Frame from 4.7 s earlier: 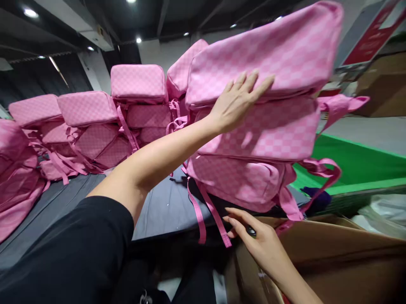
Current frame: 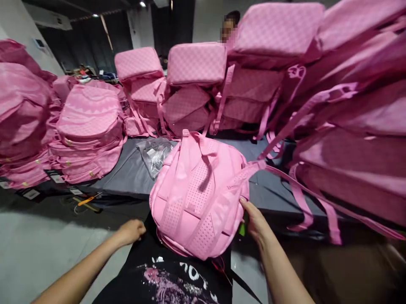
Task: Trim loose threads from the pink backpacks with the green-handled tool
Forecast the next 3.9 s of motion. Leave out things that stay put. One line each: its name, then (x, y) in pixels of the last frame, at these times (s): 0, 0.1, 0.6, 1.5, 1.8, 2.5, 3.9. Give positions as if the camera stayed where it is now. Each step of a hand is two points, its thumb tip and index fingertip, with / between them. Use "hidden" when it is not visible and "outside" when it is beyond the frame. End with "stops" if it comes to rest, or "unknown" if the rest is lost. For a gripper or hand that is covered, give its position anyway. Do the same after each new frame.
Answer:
green-handled trimming tool: (242, 228) hidden hidden hidden hidden hidden (207, 153)
pink backpack: (199, 196) (198, 195) (187, 184) (173, 179) (173, 179) (169, 178) (170, 177)
left hand: (147, 193)/(143, 198) (158, 196)/(157, 200) (218, 172)/(216, 166) (206, 181)/(197, 170) (197, 179)/(196, 171) (198, 175)/(193, 168) (198, 162)/(199, 151)
right hand: (237, 197)/(237, 205) (232, 200)/(233, 206) (227, 196)/(222, 195) (210, 193)/(204, 190) (215, 191)/(212, 185) (201, 174)/(201, 174) (199, 140)/(206, 134)

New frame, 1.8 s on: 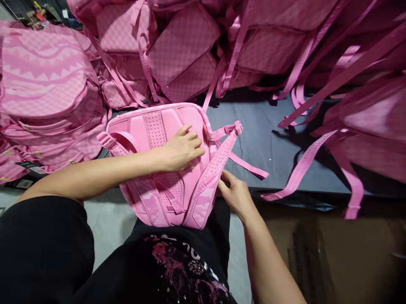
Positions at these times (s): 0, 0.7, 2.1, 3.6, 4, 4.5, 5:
green-handled trimming tool: hidden hidden (211, 133) (225, 157) (226, 156) (230, 161) (326, 282)
pink backpack: (166, 165) (162, 163) (160, 166) (166, 151) (168, 152) (166, 158) (162, 194)
left hand: (197, 164)/(195, 154) (198, 158)/(191, 148) (198, 144)/(199, 127) (202, 154)/(197, 155) (204, 156)/(197, 154) (191, 148)/(190, 148) (196, 201)/(180, 191)
right hand: (219, 177)/(216, 168) (202, 154)/(202, 154) (198, 111)/(210, 98) (211, 149)/(210, 156) (210, 149)/(210, 155) (212, 154)/(213, 156) (235, 217)/(264, 187)

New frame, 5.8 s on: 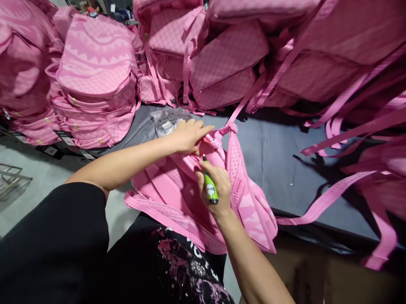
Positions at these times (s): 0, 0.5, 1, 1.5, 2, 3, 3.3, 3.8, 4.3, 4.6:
green-handled trimming tool: (210, 183) (218, 177) (220, 168) (217, 166) (221, 164) stops
pink backpack: (200, 193) (197, 190) (192, 189) (194, 183) (197, 181) (196, 178) stops
left hand: (196, 148)/(212, 126) (196, 158)/(222, 129) (200, 153)/(216, 130) (203, 152)/(227, 125) (206, 151)/(227, 126) (210, 151)/(234, 130) (210, 149)/(233, 130) (210, 150)/(233, 131) (209, 153)/(233, 131) (189, 152)/(212, 121)
right hand: (198, 170)/(198, 162) (205, 170)/(212, 161) (210, 163)/(210, 159) (209, 165)/(206, 163) (213, 163)/(208, 161) (209, 163)/(206, 162) (210, 161)/(207, 160) (210, 161)/(208, 161) (208, 162)/(207, 162) (205, 161)/(203, 159)

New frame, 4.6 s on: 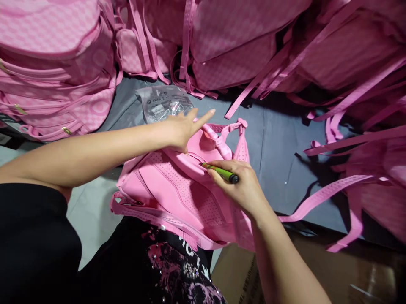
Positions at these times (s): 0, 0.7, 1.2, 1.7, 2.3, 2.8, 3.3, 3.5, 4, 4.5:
green-handled trimming tool: (222, 173) (200, 174) (197, 170) (201, 172) (199, 168) (190, 180) (156, 199) (257, 166) (186, 141) (195, 135)
pink backpack: (189, 187) (197, 199) (198, 199) (201, 200) (196, 196) (190, 203) (175, 211) (170, 201) (170, 189) (175, 183)
clear plastic bag of tags: (164, 103) (164, 103) (164, 103) (164, 103) (164, 103) (164, 103) (164, 103) (164, 103) (168, 109) (177, 102)
left hand: (185, 154)/(217, 113) (178, 151)/(209, 119) (177, 146)/(205, 122) (176, 147)/(194, 113) (178, 145)/(194, 115) (166, 153)/(181, 121) (131, 168)/(135, 134) (128, 164)/(130, 131) (131, 158)/(134, 132) (134, 154)/(135, 129)
right hand: (206, 169)/(203, 166) (191, 171)/(186, 164) (191, 167)/(188, 161) (194, 167)/(190, 160) (188, 161)/(187, 156) (176, 173)/(174, 166) (152, 196)/(145, 188) (221, 147)/(207, 137) (180, 142)/(172, 132) (189, 134)/(188, 123)

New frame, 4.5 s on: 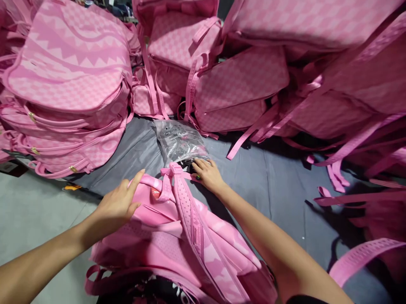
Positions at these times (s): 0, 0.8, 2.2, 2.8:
green-handled trimming tool: (197, 176) hidden (171, 224) (160, 220)
pink backpack: (178, 241) (192, 260) (167, 295) (157, 284)
left hand: (136, 200)/(139, 173) (149, 201)/(158, 172) (148, 231)/(139, 183) (147, 227)/(137, 185)
right hand: (192, 174)/(190, 164) (200, 171)/(198, 168) (168, 227)/(166, 226) (148, 222)/(156, 216)

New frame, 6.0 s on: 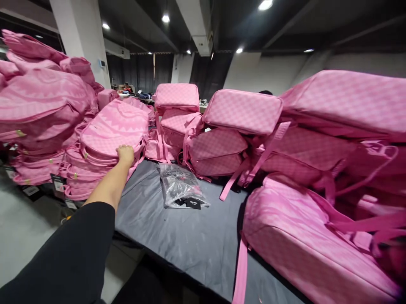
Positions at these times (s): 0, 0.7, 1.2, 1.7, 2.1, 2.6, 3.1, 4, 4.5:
green-handled trimming tool: hidden (228, 289) (156, 261) (235, 280) (240, 292) (234, 288) (235, 289) (252, 292) (242, 284)
pink backpack: (117, 131) (131, 187) (153, 279) (182, 276) (180, 284) (182, 267) (189, 256) (190, 243) (191, 241)

